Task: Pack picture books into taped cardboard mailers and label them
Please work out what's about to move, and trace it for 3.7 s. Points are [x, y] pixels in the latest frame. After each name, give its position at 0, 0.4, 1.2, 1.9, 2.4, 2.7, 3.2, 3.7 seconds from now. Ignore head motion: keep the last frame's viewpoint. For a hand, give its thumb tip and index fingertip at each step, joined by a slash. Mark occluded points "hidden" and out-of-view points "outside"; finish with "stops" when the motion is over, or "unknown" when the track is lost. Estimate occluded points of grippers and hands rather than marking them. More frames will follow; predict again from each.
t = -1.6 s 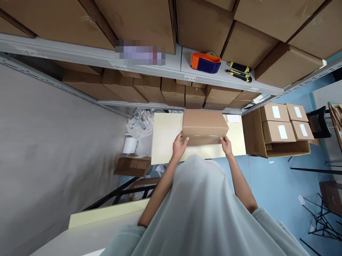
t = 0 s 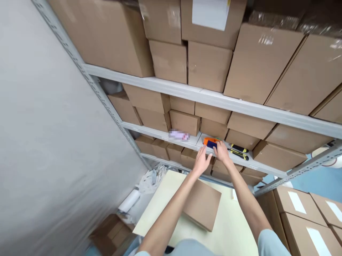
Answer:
orange and blue tape dispenser: [212, 144] [212, 143] [211, 197] [237, 220] [258, 226] [249, 229] [246, 225] [241, 223]
left hand: [210, 154]/[207, 146] [206, 164]/[206, 157] [196, 207]/[199, 207] [227, 209]/[228, 201] [251, 224]/[250, 219] [240, 231]/[239, 232] [206, 241]/[206, 244] [201, 228]/[201, 228]
right hand: [213, 148]/[215, 142] [212, 149]/[213, 145] [198, 205]/[200, 199] [238, 233]/[237, 234] [261, 237]/[262, 241] [253, 242]/[253, 242] [249, 236]/[253, 233] [243, 234]/[245, 228]

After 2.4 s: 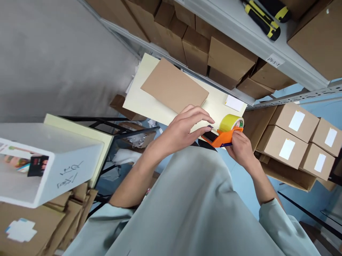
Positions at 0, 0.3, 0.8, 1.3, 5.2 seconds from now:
orange and blue tape dispenser: [226, 132] [216, 131] [220, 127] [218, 125] [215, 99]
left hand: [212, 128]/[215, 123] [198, 131]/[199, 130] [174, 127]/[175, 129] [174, 118]/[175, 118] [181, 112]/[178, 108]
right hand: [224, 140]/[223, 143] [215, 140]/[216, 140] [218, 134]/[224, 133] [215, 131]/[219, 129] [217, 106]/[218, 104]

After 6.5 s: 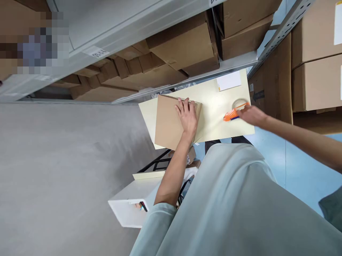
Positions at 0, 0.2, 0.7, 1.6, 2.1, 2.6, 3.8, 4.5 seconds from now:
brown cardboard mailer box: [175, 122] [175, 123] [177, 125] [168, 125] [168, 124] [168, 123] [140, 147] [164, 123]
orange and blue tape dispenser: [237, 111] [233, 92] [210, 99] [204, 133] [222, 102] [198, 93] outside hidden
left hand: [196, 105]/[197, 102] [198, 107]/[198, 102] [206, 124]/[208, 119] [194, 129]/[194, 123] [195, 130]/[196, 124] [196, 129]/[197, 122] [136, 116]/[118, 96] [187, 124]/[186, 117]
right hand: [242, 114]/[237, 112] [240, 95]/[237, 94] [217, 101]/[213, 100] [206, 137]/[203, 136] [227, 107]/[225, 104] [194, 103]/[196, 101] outside [201, 115]/[202, 117]

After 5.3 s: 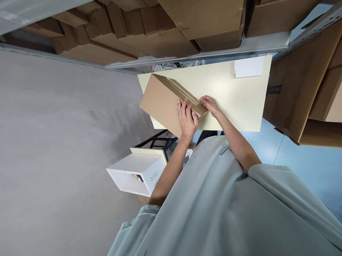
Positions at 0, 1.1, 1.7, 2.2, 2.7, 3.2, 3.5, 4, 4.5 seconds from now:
brown cardboard mailer box: [171, 105] [167, 107] [170, 108] [164, 102] [173, 103] [178, 91] [187, 96] [179, 95] [179, 95]
left hand: [195, 111]/[193, 104] [195, 111]/[195, 103] [147, 78]/[148, 75] [125, 92]/[142, 94] [148, 100]/[155, 99] [157, 112]/[160, 109] [163, 116]/[166, 111] [166, 99]/[165, 85] [227, 95]/[230, 84]
right hand: [198, 97]/[200, 101] [200, 102]/[197, 100] [207, 113]/[205, 109] [192, 112]/[199, 100] [193, 109]/[201, 114] [200, 118]/[204, 113] [208, 120]/[209, 115] [240, 85]/[239, 77] [237, 77]/[232, 77]

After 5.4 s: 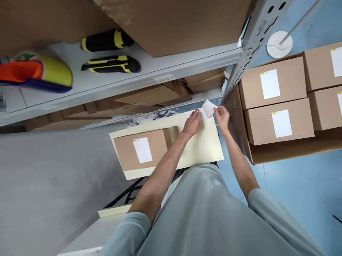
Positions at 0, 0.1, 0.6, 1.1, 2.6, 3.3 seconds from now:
white shipping label: [209, 108] [213, 109] [218, 113] [227, 127] [85, 203] [97, 190]
left hand: [198, 123]/[200, 112] [200, 122]/[203, 111] [202, 124]/[206, 111] [209, 126]/[210, 116] [71, 214]/[94, 201] [91, 213]/[107, 202]
right hand: [214, 107]/[215, 107] [218, 106]/[218, 107] [223, 109]/[223, 115] [232, 130]/[229, 131] [70, 209]/[103, 199] [83, 196]/[115, 186]

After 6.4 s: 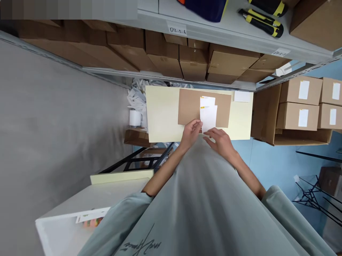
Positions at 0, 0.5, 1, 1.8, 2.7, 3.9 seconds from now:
white shipping label: [208, 119] [212, 119] [199, 127] [208, 113] [208, 109] [207, 109]
left hand: [205, 122]/[203, 126] [211, 122]/[209, 126] [205, 124]/[206, 122] [201, 117]/[200, 121] [201, 113]/[201, 115] [200, 113]/[200, 116]
right hand: [205, 136]/[203, 135] [219, 120]/[219, 123] [208, 135]/[207, 141] [215, 116]/[215, 120] [214, 112]/[214, 115] [214, 112]/[213, 115]

